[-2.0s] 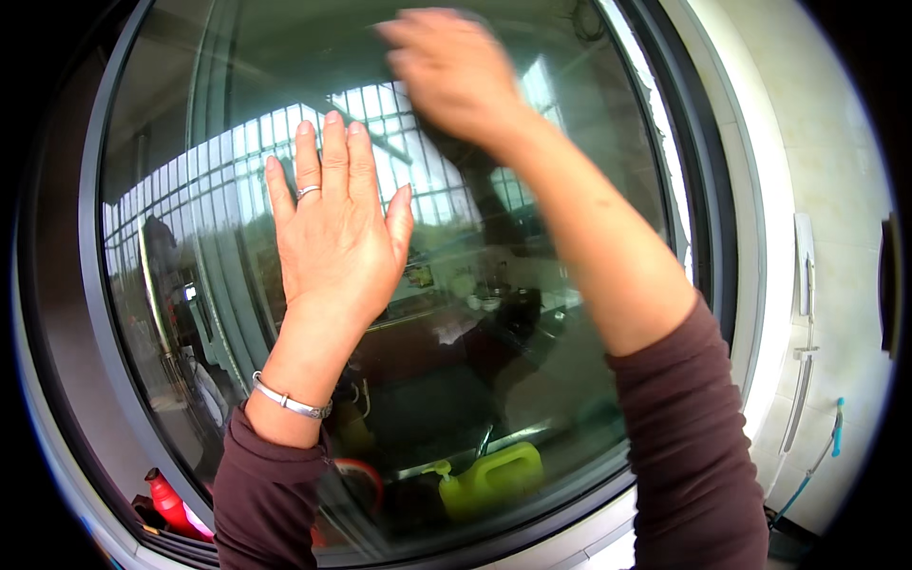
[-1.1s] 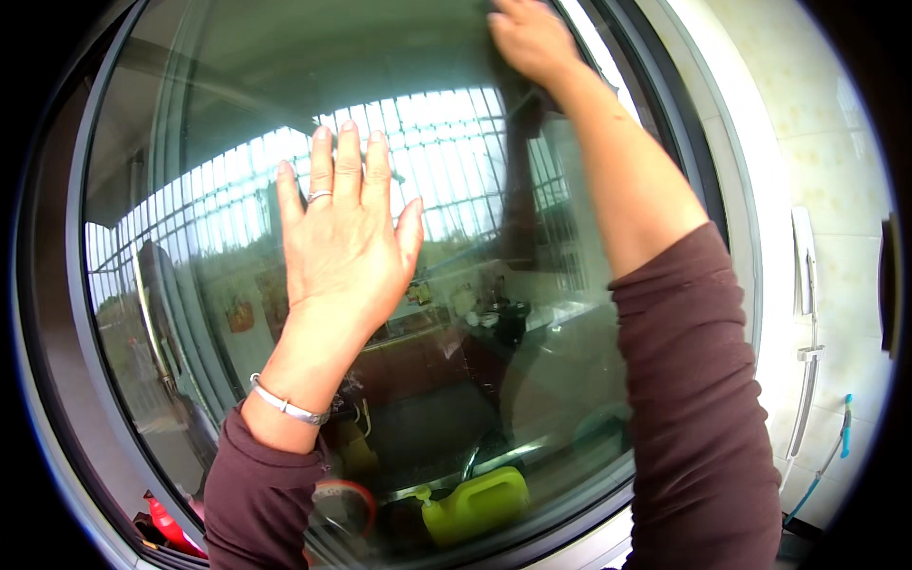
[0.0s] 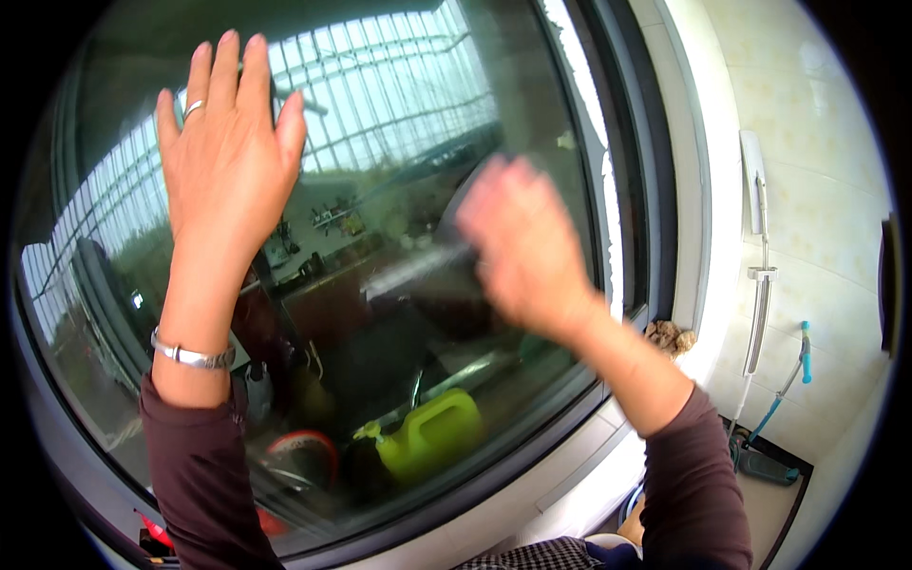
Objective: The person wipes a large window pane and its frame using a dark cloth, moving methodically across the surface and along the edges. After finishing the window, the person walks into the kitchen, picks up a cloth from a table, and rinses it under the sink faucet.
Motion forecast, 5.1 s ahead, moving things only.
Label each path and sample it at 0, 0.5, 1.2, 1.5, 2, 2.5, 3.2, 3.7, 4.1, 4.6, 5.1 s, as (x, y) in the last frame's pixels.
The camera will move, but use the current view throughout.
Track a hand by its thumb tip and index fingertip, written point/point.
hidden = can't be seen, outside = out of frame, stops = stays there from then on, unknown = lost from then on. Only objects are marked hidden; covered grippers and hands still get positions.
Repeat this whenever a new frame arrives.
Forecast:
dark grey cloth: (470, 202) (384, 381) (583, 327) (371, 455) (472, 380) (582, 352) (586, 290) (520, 304) outside (415, 39) (448, 74)
left hand: (272, 97)/(252, 40) (134, 335)/(101, 287) (158, 362)/(118, 319) (156, 351)/(125, 311) unknown
right hand: (489, 250)/(463, 206) (404, 414)/(364, 396) (571, 338)/(601, 311) (376, 486)/(353, 477) (444, 417)/(459, 379) (571, 366)/(595, 336) (568, 318)/(583, 277) (515, 339)/(503, 303) outside (445, 96)/(432, 34) (470, 155)/(449, 84)

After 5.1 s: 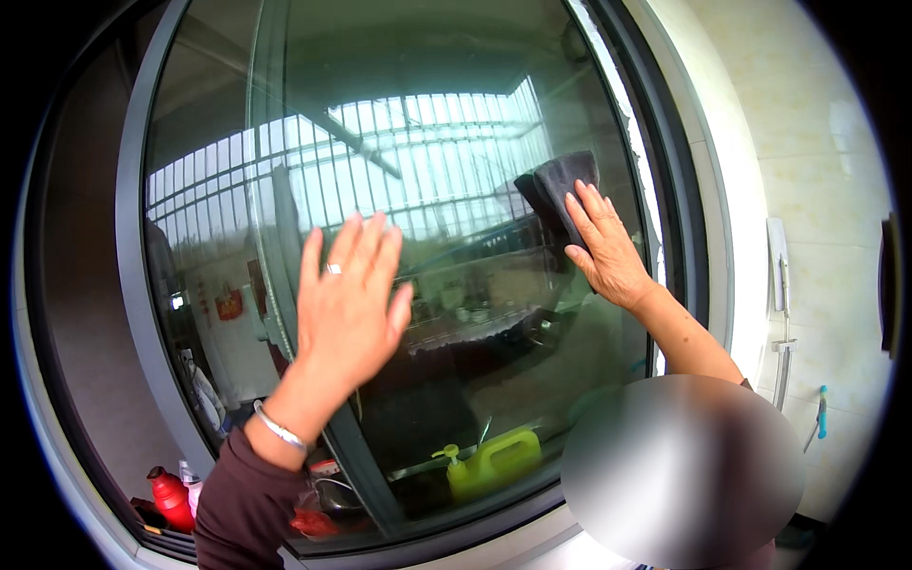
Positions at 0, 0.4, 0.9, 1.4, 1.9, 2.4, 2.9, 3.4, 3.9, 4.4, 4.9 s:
dark grey cloth: (564, 188) (598, 109) (320, 45) (531, 7) outside (454, 49) (384, 177) (347, 116) (516, 183) (627, 222) (598, 270)
left hand: (394, 290)/(393, 232) (356, 194)/(349, 145) (355, 205)/(349, 151) (364, 198)/(353, 146) (365, 200)/(354, 148) (281, 221)/(238, 162) (313, 249)/(279, 208) (302, 249)/(258, 206) (376, 332)/(366, 278) (378, 328)/(368, 276) (374, 328)/(380, 280)
right hand: (570, 245)/(566, 196) (582, 139)/(597, 111) (334, 79)/(319, 54) (511, 21)/(512, 6) outside (323, 311)/(289, 303) (436, 216)/(397, 195) (386, 148)/(366, 124) (534, 228)/(518, 196) (622, 264)/(622, 234) (601, 314)/(600, 284)

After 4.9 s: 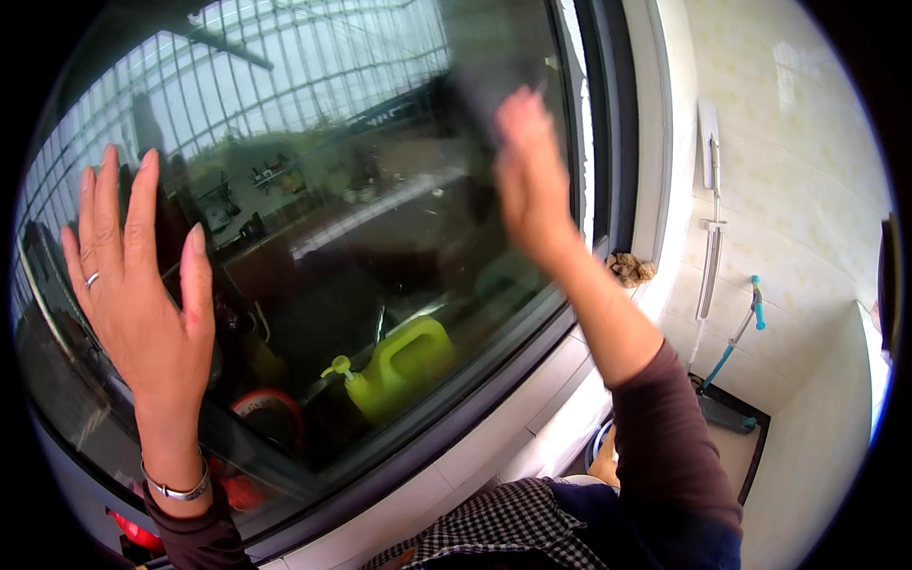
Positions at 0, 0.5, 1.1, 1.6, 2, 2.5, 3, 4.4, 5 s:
dark grey cloth: (496, 97) (535, 212) (618, 184) (564, 235) (475, 300) (376, 405) (150, 72) hidden (103, 346)
sliding glass window pane with white-taped frame: (299, 164) (299, 164) (299, 164) (203, 221) (99, 277) (42, 313) (51, 317) (42, 343) (42, 343)
left hand: (166, 236)/(150, 158) (163, 230)/(149, 154) (180, 228)/(158, 154) (100, 305)/(67, 247) (189, 373)/(146, 311) (210, 388)/(159, 336) (209, 398)/(163, 348) (164, 434)/(120, 396) (161, 439)/(114, 399)
right hand: (505, 158)/(501, 115) (512, 256)/(512, 216) (604, 204)/(616, 191) (553, 253)/(563, 235) (462, 338)/(464, 306) (383, 436)/(362, 408) (169, 150)/(136, 95) unknown

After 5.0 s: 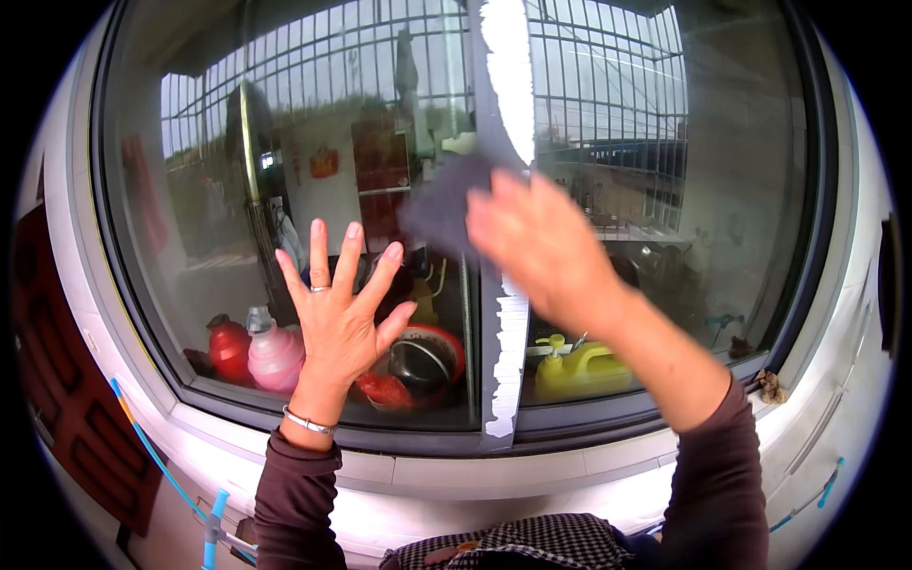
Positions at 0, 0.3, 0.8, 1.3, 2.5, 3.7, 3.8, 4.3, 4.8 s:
dark grey cloth: (453, 207) (481, 299) (586, 187) (638, 286) (695, 340) (668, 251) (685, 232) (664, 235) (586, 393)
left hand: (406, 303)/(398, 248) (407, 301)/(398, 246) (544, 292)/(557, 234) (531, 281)/(554, 236) unknown
right hand: (508, 251)/(484, 224) (532, 328)/(503, 315) (592, 245)/(583, 214) (627, 329)/(629, 298) (667, 366)/(683, 339) (675, 296)/(676, 268) (696, 274)/(699, 247) (675, 285)/(671, 266) (604, 422)/(587, 405)

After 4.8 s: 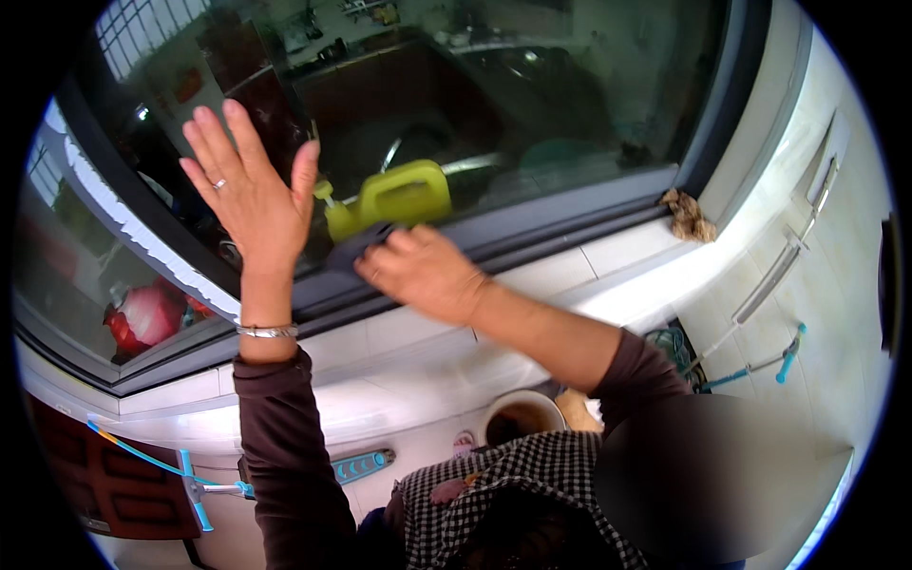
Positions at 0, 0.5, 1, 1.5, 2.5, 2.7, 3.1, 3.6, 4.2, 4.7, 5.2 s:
dark grey cloth: (362, 249) (452, 208) (662, 157) (659, 176) (683, 182) (670, 197) (694, 207) (764, 46) (759, 31) hidden hidden
left hand: (313, 141)/(231, 102) (360, 176)/(304, 125) (436, 281)/(418, 224) unknown
right hand: (400, 281)/(368, 264) (487, 243)/(456, 223) (655, 172)/(659, 161) (657, 172)/(659, 171) (682, 164)/(682, 163) (670, 170)/(670, 167) (689, 174)/(682, 173) (764, 75)/(755, 63) (756, 59)/(755, 57) unknown

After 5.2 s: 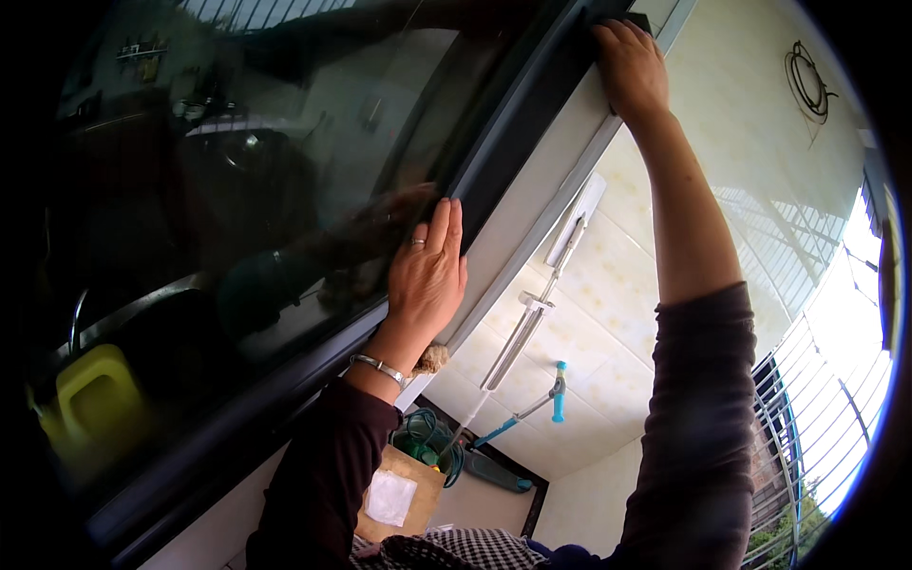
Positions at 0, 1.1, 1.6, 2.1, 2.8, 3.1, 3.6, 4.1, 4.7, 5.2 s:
dark grey cloth: (627, 26) (608, 37) (547, 84) outside (590, 28) (595, 13) (517, 98) (534, 72) outside outside
left hand: (456, 257)/(450, 200) (454, 265)/(463, 216) (474, 235)/(471, 186) (462, 226)/(469, 174) (463, 226)/(471, 179) (461, 221)/(468, 175) (470, 216)/(467, 162) (469, 217)/(471, 166) (500, 229)/(490, 189) (501, 230)/(488, 189)
right hand: (598, 48)/(586, 29) (595, 69)/(592, 48) (554, 124)/(548, 105) (591, 20)/(594, 9) (571, 53)/(565, 43) (592, 30)/(590, 6) (519, 124)/(507, 101) (525, 108)/(514, 83) outside (640, 14)/(635, 1)

